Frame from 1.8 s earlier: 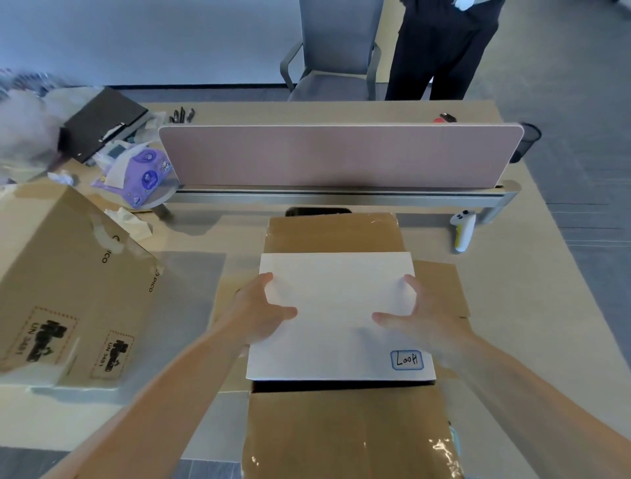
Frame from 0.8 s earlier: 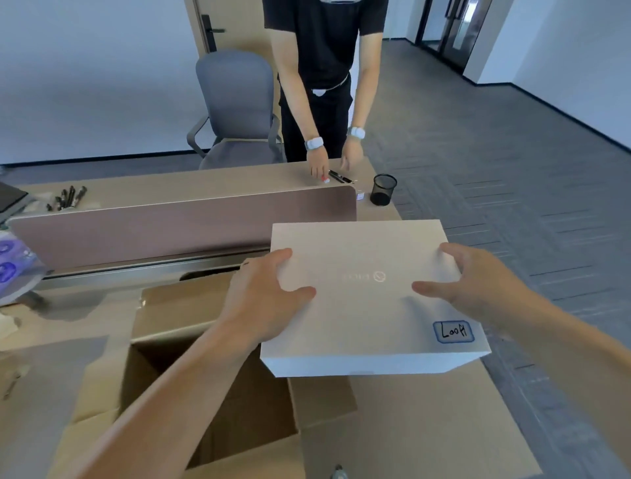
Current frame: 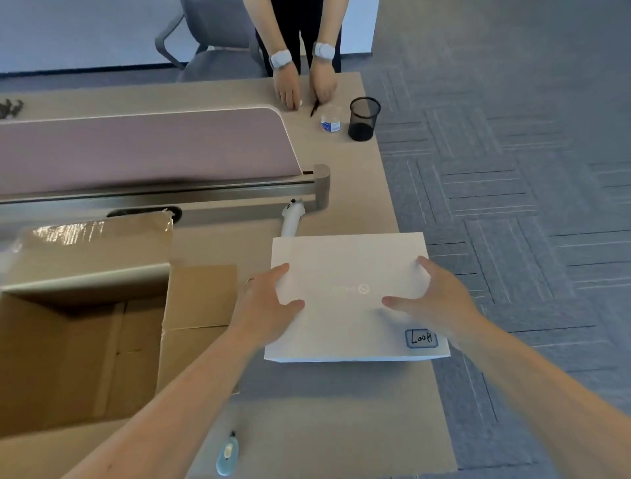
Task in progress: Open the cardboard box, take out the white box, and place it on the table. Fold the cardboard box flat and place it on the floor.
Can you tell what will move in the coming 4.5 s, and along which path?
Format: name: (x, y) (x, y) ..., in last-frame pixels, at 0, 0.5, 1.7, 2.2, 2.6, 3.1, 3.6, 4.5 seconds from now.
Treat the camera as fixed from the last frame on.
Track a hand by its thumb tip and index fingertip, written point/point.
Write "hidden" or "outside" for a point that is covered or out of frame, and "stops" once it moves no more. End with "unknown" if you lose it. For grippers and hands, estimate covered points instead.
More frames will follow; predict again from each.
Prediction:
white box: (355, 296) (351, 293) (344, 247) (355, 246) stops
brown cardboard box: (94, 351) (94, 351) (94, 351) (94, 351) (94, 351) (94, 351) (76, 354) (98, 347)
left hand: (301, 299)/(286, 260) (316, 349)/(313, 262) (306, 297)/(299, 220) (156, 293)/(139, 231) (23, 334)/(11, 280) outside outside (11, 278)/(26, 293)
right hand: (383, 297)/(419, 253) (404, 336)/(386, 262) (378, 301)/(372, 221) (289, 294)/(288, 217) (140, 330)/(153, 265) (130, 343)/(153, 293) (145, 329)/(185, 286) (126, 264)/(184, 277)

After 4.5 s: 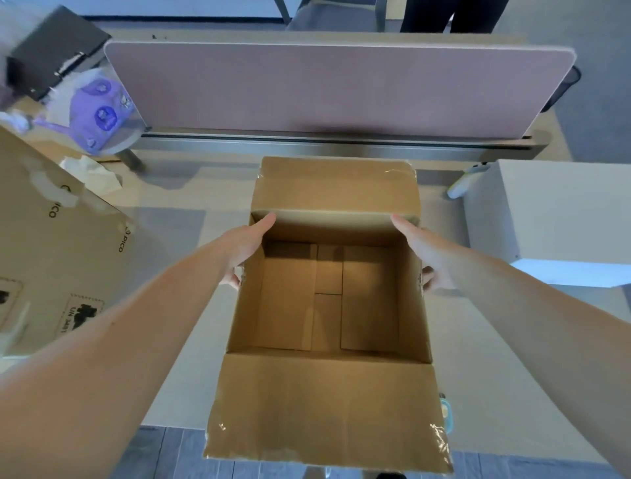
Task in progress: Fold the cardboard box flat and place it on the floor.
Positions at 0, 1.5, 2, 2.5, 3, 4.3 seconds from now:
brown cardboard box: (330, 291) (325, 283) (315, 316) (322, 310) (324, 309) (354, 302)
small light blue box cutter: (447, 414) (447, 414) (447, 414) (447, 414) (442, 417) (436, 293)
left hand: (275, 210)/(255, 229) (236, 341)/(208, 246) (229, 324)/(220, 288) (284, 326)/(276, 274) (355, 338)/(354, 292) (416, 304)/(419, 264)
right hand: (391, 210)/(410, 232) (405, 345)/(436, 267) (380, 430)/(409, 325) (437, 344)/(433, 336) (439, 404)/(461, 407) (434, 288)/(429, 285)

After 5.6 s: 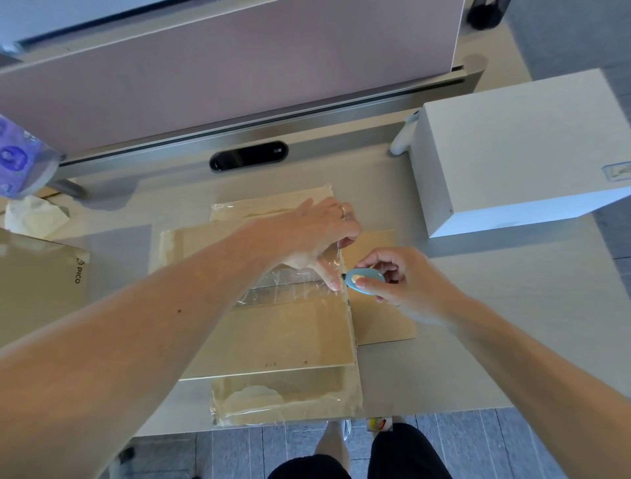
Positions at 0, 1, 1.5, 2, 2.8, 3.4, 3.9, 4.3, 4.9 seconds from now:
brown cardboard box: (271, 301) hidden hidden (249, 301) (233, 308) (216, 318) (223, 321) stops
small light blue box cutter: (365, 281) (374, 305) (369, 302) (362, 296) (312, 268) (96, 320) (106, 313) (103, 312) (111, 310)
right hand: (354, 281)/(355, 274) (370, 304)/(369, 286) (364, 304)/(367, 285) (353, 294)/(361, 279) (317, 262)/(325, 255) (147, 264)/(146, 270) (133, 273)/(153, 275) (126, 267)/(156, 276) (131, 266)/(158, 274)

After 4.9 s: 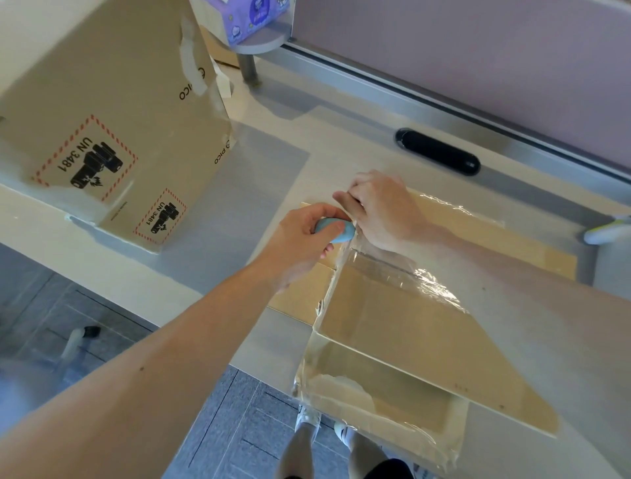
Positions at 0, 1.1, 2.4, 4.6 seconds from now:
brown cardboard box: (429, 316) (481, 316) (484, 316) (522, 323)
small light blue box cutter: (335, 230) (486, 267) (586, 322) hidden
left hand: (338, 225)/(348, 224) (493, 272)/(507, 275) (584, 319)/(586, 319) (593, 338)/(588, 345)
right hand: (338, 192)/(358, 217) (588, 340)/(589, 344) (542, 359)/(555, 353) (583, 340)/(578, 361)

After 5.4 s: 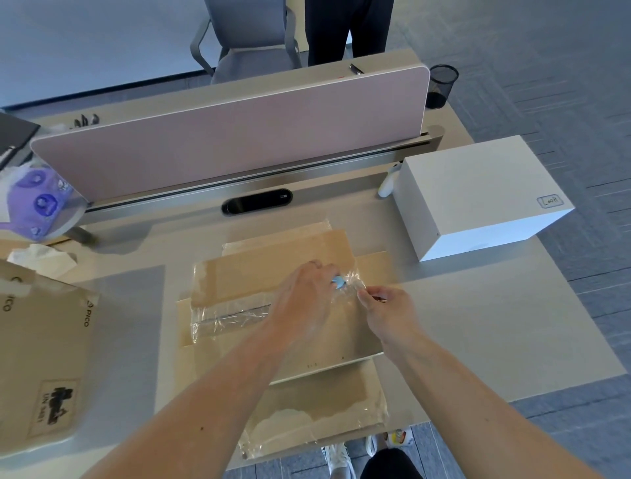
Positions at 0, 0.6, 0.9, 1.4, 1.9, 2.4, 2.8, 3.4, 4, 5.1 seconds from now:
brown cardboard box: (281, 316) (286, 315) (289, 313) (286, 313) (286, 313) (286, 313) (294, 312) (294, 311) (285, 325) (310, 320)
small light blue box cutter: (338, 282) (340, 285) (355, 281) (346, 277) (346, 281) (343, 282) (256, 301) (197, 301) (407, 323) (430, 387)
left hand: (330, 282)/(337, 279) (340, 283)/(343, 281) (356, 280)/(359, 275) (342, 275)/(349, 267) (346, 279)/(353, 270) (331, 282)/(335, 282) (238, 305)/(253, 299) (197, 306)/(204, 293) (375, 365)/(357, 292) (342, 371)/(322, 284)
right hand: (360, 287)/(359, 294) (364, 287)/(361, 292) (366, 288)/(360, 295) (365, 289)/(361, 297) (367, 286)/(362, 291) (369, 284)/(365, 288) (371, 281)/(368, 284) (362, 278)/(378, 278) (408, 316)/(404, 320) (434, 377)/(451, 369)

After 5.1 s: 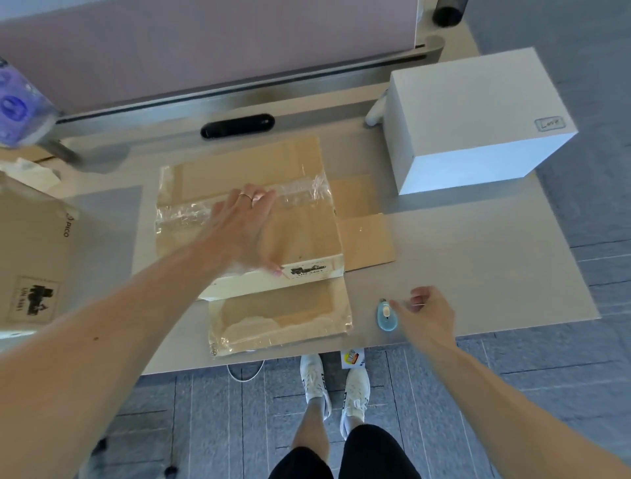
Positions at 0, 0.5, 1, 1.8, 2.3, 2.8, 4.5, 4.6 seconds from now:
brown cardboard box: (256, 227) (240, 239) (239, 251) (235, 210) (249, 215) (243, 212) (199, 195) (206, 192)
left hand: (284, 278)/(274, 194) (233, 245)/(247, 250) (215, 274)/(214, 276) (202, 172)/(181, 129) (220, 167)/(205, 144) (225, 208)/(194, 151) (141, 198)/(165, 194) (142, 190)/(163, 187)
right hand: (390, 302)/(408, 297) (296, 199)/(289, 212) (292, 276)/(287, 266) (257, 152)/(264, 114) (264, 151)/(274, 132) (251, 220)/(270, 156) (303, 127)/(361, 59) (305, 124)/(302, 64)

